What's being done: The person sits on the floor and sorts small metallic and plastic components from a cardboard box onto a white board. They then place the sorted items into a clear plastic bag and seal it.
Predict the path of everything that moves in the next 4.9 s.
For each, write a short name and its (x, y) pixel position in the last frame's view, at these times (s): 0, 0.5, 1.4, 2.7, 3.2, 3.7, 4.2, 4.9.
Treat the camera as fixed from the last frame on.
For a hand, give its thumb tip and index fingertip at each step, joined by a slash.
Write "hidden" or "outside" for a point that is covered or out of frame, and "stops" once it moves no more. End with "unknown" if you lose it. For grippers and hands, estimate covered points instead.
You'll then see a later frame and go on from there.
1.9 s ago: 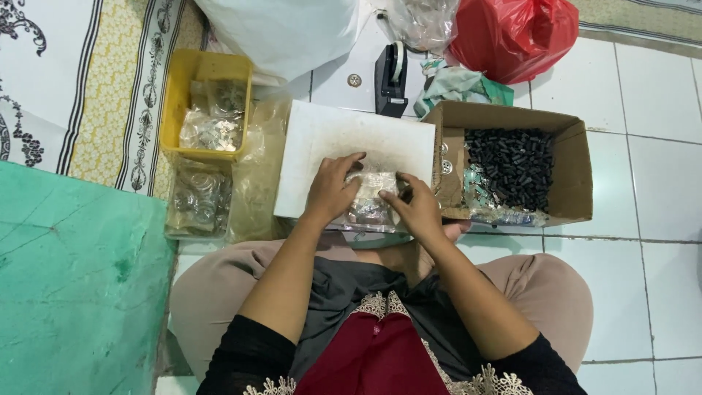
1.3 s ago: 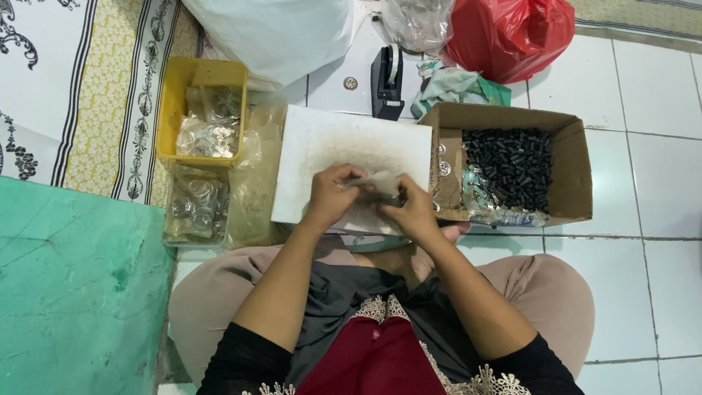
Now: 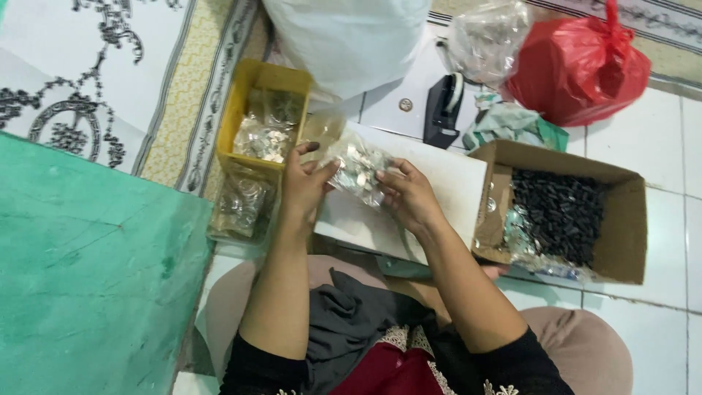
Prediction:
clear plastic bag of shiny metal pieces: (358, 168) (267, 111) (268, 136) stops
brown cardboard divider: (499, 208) (499, 208) (499, 208) (529, 198) (529, 196) (539, 196) (543, 195) (554, 197)
left hand: (329, 163)/(304, 146) (244, 124)/(214, 115) (344, 152)/(337, 137) (507, 239)/(507, 226) (492, 230)/(497, 220) stops
right hand: (374, 175)/(381, 162) (286, 114)/(294, 104) (523, 222)/(528, 208) (532, 225)/(522, 212) (500, 227)/(499, 204) (498, 225)/(495, 216) (503, 212)/(495, 202) (508, 212)/(505, 204)

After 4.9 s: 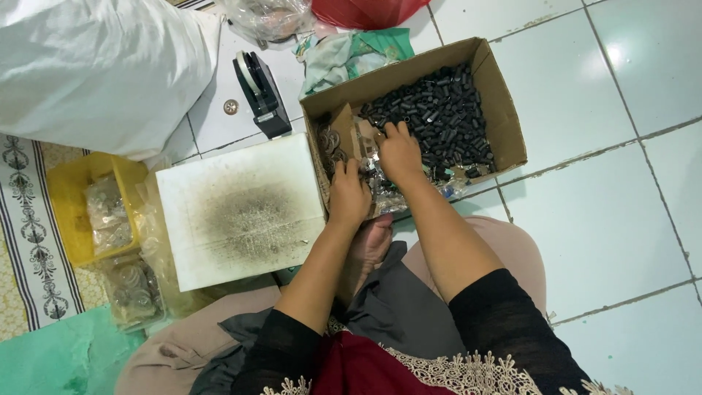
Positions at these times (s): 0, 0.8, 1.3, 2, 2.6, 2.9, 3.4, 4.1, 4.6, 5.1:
left hand: (360, 182)/(359, 170) (362, 182)/(363, 171) (366, 181)/(366, 171) (379, 176)/(386, 156) (371, 177)/(377, 157) (369, 171)/(374, 147) (282, 169)/(255, 143) (329, 160)/(322, 140) (390, 188)/(388, 163) (388, 185)/(389, 171)
right hand: (384, 147)/(378, 140) (391, 174)/(383, 161) (381, 180)/(376, 171) (406, 167)/(397, 156) (392, 166)/(390, 162) (390, 172)/(390, 163) (401, 145)/(406, 132) (405, 164)/(399, 142) (406, 164)/(403, 155) (402, 162)/(404, 162)

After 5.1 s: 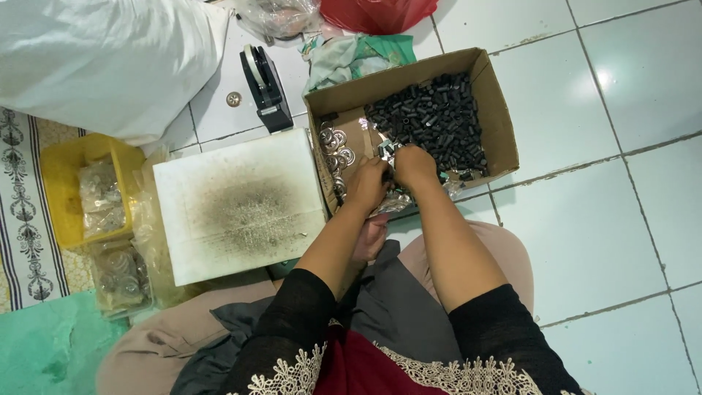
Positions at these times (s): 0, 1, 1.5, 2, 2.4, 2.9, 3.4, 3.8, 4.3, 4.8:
bunch of small silver and green metal pieces: (388, 168) (394, 165) (381, 158) (297, 193) (258, 202) stops
left hand: (386, 185)/(387, 171) (387, 172)/(389, 162) (376, 165)/(371, 155) (284, 210)/(276, 201) (233, 217)/(233, 204) (281, 198)/(280, 185) (396, 169)/(398, 159) (393, 183)/(391, 166) (390, 174)/(394, 170) (394, 167)/(397, 163)
right hand: (401, 162)/(402, 163) (397, 165)/(403, 159) (384, 159)/(385, 149) (290, 204)/(286, 187) (262, 203)/(250, 194) (392, 154)/(385, 140) (414, 164)/(404, 153) (412, 161)/(406, 156) (414, 168)/(408, 164) (412, 159)/(407, 154)

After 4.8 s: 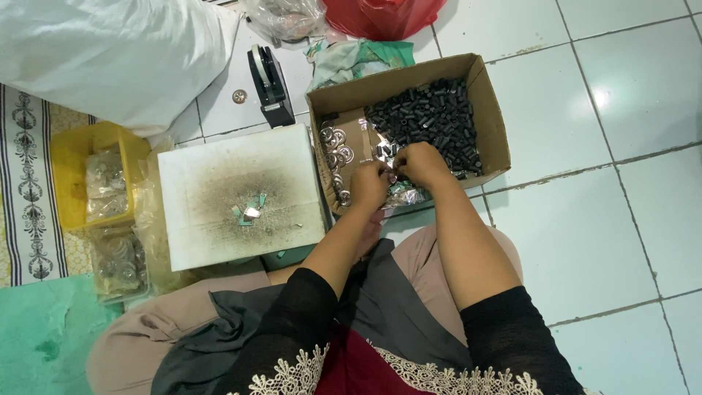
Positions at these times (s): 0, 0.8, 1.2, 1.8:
bunch of small silver and green metal pieces: (392, 171) (397, 162) (383, 161) (245, 204)
left hand: (384, 175)/(388, 171) (389, 163)/(388, 155) (374, 163)/(370, 154) (238, 208)/(236, 199)
right hand: (401, 168)/(397, 163) (402, 160)/(404, 156) (387, 159)/(389, 154) (247, 201)/(251, 198)

